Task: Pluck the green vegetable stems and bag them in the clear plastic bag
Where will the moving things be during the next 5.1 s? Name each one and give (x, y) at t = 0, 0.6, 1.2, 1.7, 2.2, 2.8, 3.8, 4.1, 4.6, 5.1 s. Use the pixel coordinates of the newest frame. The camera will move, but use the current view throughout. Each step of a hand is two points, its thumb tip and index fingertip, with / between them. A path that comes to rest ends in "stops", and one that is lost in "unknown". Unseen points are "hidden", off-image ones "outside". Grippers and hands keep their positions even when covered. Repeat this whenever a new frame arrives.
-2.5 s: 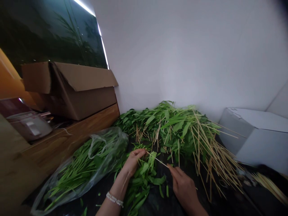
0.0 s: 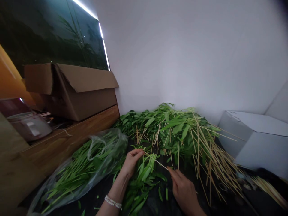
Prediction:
wooden skewer threaded with greens: (155, 160) (155, 161) (155, 156) (173, 141) (167, 146) (173, 108) (175, 116) stops
left hand: (144, 152)/(143, 152) (147, 155)/(148, 155) (148, 157)/(149, 156) (154, 160)/(156, 159) (175, 163)/(179, 165) (171, 116)/(172, 119) (151, 177)/(151, 173) (151, 172)/(150, 173) (149, 163)/(151, 161) (149, 165)/(150, 164)
right hand: (175, 177)/(167, 168) (174, 178)/(166, 167) (175, 172)/(171, 169) (181, 169)/(178, 166) (177, 172)/(172, 169) (173, 173)/(169, 164) (172, 177)/(168, 169) (171, 178)/(166, 171) stops

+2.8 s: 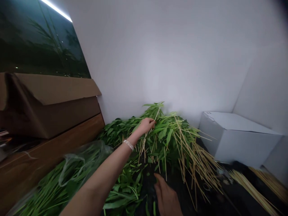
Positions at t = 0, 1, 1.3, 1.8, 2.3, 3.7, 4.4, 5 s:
wooden skewer threaded with greens: (157, 115) (159, 123) stops
left hand: (155, 123)/(157, 126) (137, 194)/(137, 189) (137, 188)/(136, 189) (134, 178)/(137, 175) (135, 180)/(136, 179) (135, 181)/(139, 178) (134, 179)/(137, 176) (133, 177)/(135, 175)
right hand: (158, 186)/(155, 176) (159, 189)/(155, 181) (158, 190)/(153, 183) (159, 190)/(154, 184) (158, 192)/(153, 185) (262, 193)/(267, 200) unknown

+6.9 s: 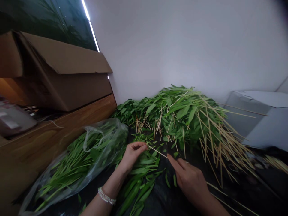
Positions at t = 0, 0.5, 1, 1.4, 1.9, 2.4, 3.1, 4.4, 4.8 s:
thin wooden skewer: (162, 154) (161, 156) (159, 158) (161, 155) (177, 145) (175, 145) (171, 148) (164, 154) (163, 154)
leafy green vegetable stem: (142, 157) (142, 158) (147, 164) (153, 161) (182, 142) (179, 139) (176, 142) (160, 165) (160, 165)
left hand: (148, 146)/(147, 146) (148, 149)/(147, 148) (155, 156)/(154, 155) (156, 154)/(156, 155) (158, 171)/(155, 165) (147, 148)/(149, 143) (146, 144)/(146, 142) stops
right hand: (178, 166)/(168, 155) (179, 169)/(166, 157) (174, 169)/(163, 159) (175, 164)/(166, 158) (187, 156)/(181, 150) (187, 156)/(180, 152) (183, 158)/(176, 153) (178, 164)/(169, 156) (178, 164)/(169, 156)

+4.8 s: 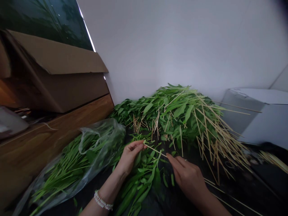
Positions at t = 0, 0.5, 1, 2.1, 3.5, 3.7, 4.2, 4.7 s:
thin wooden skewer: (161, 154) (160, 154) (160, 154) (160, 156) (178, 139) (173, 143) (159, 156) (160, 155)
leafy green vegetable stem: (157, 165) (157, 165) (157, 165) (155, 167) (181, 156) (169, 157) (157, 168) (157, 166)
leafy green vegetable stem: (141, 154) (139, 154) (140, 156) (143, 158) (175, 154) (164, 154) (151, 162) (152, 161)
leafy green vegetable stem: hidden hidden hidden hidden hidden (147, 163) (140, 161) (140, 161)
left hand: (144, 145)/(144, 143) (143, 144)/(143, 143) (144, 145)/(144, 144) (148, 148)/(148, 150) (154, 173)/(154, 170) (153, 157)/(153, 157) (146, 147)/(145, 145) (145, 147)/(145, 146)
right hand: (175, 163)/(167, 155) (175, 163)/(166, 155) (175, 164)/(166, 155) (175, 167)/(165, 158) (188, 152)/(182, 149) (184, 155)/(177, 151) (175, 165)/(165, 158) (177, 165)/(166, 157)

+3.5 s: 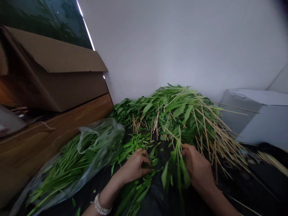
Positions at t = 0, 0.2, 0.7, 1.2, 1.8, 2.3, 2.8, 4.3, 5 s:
thin wooden skewer: (177, 139) (172, 143) (158, 155) (159, 154) (159, 156) (158, 156) (157, 157) (171, 147) (160, 156)
leafy green vegetable stem: (180, 155) (168, 156) (156, 167) (156, 166) (155, 167) (154, 167) (154, 168) (171, 160) (159, 168)
leafy green vegetable stem: (174, 154) (164, 154) (150, 162) (151, 161) (151, 162) (151, 163) hidden hidden hidden
leafy green vegetable stem: hidden (147, 163) (140, 161) (139, 161) (139, 161) (139, 162) (146, 165) (159, 154) (152, 162)
left hand: (153, 173)/(153, 170) (152, 157)/(152, 157) (145, 147)/(144, 145) (144, 146)/(144, 145) (146, 147)/(144, 146) (144, 147)/(144, 148) (152, 155)/(152, 155) (147, 150)/(148, 147) (146, 148)/(146, 148)
right hand: (187, 152)/(181, 149) (183, 155)/(176, 150) (174, 165)/(164, 158) (176, 164)/(165, 157) (174, 168)/(164, 159) (173, 168)/(163, 159) (173, 168)/(163, 161) (182, 157)/(175, 154) (176, 167)/(165, 160)

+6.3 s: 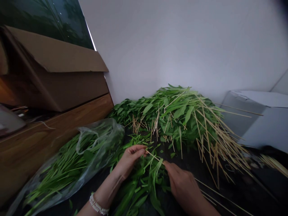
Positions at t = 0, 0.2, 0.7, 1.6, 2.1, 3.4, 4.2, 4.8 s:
thin wooden skewer: (158, 160) (158, 159) (158, 159) (158, 159) (156, 160) (173, 146) (160, 157) (162, 155)
leafy green vegetable stem: (156, 172) (156, 172) (157, 171) (156, 172) (154, 173) (172, 161) (159, 170) (160, 168)
leafy green vegetable stem: (141, 164) (141, 165) (141, 162) (141, 164) (148, 168) (162, 153) (153, 164) hidden
leafy green vegetable stem: hidden hidden hidden hidden hidden (139, 161) (141, 163) (153, 162)
left hand: (146, 150)/(147, 148) (147, 151)/(147, 149) (144, 148)/(144, 147) (146, 150)/(146, 149) (151, 156)/(152, 157) (143, 148)/(143, 144) (146, 151)/(148, 148) (156, 165)/(153, 162)
right hand: (173, 173)/(162, 164) (173, 173)/(162, 164) (174, 172)/(162, 163) (173, 173)/(162, 164) (172, 173)/(160, 164) (183, 158)/(177, 155) (176, 168)/(164, 161) (177, 167)/(166, 160)

